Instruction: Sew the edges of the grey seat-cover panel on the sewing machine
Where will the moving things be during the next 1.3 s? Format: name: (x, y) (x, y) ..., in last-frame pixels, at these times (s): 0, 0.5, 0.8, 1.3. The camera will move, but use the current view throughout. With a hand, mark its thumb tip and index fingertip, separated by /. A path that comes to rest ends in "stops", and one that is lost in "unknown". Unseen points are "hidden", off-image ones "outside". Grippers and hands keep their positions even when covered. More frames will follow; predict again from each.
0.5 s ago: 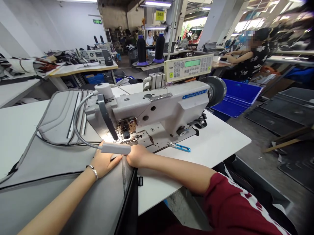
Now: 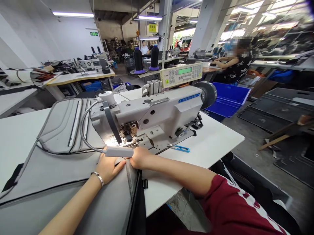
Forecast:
grey seat-cover panel: (74, 166) (72, 166) (59, 183) outside
left hand: (123, 160)/(124, 155) (122, 158)/(123, 153) (116, 170)/(117, 163) outside
right hand: (131, 161)/(127, 162) (129, 158)/(125, 156) (125, 172)/(118, 169) (97, 201)/(98, 180)

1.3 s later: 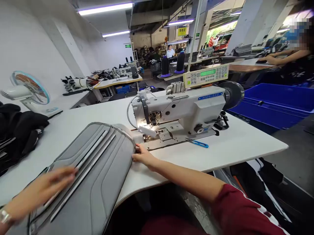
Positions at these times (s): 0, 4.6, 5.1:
left hand: (73, 170)/(72, 162) outside outside

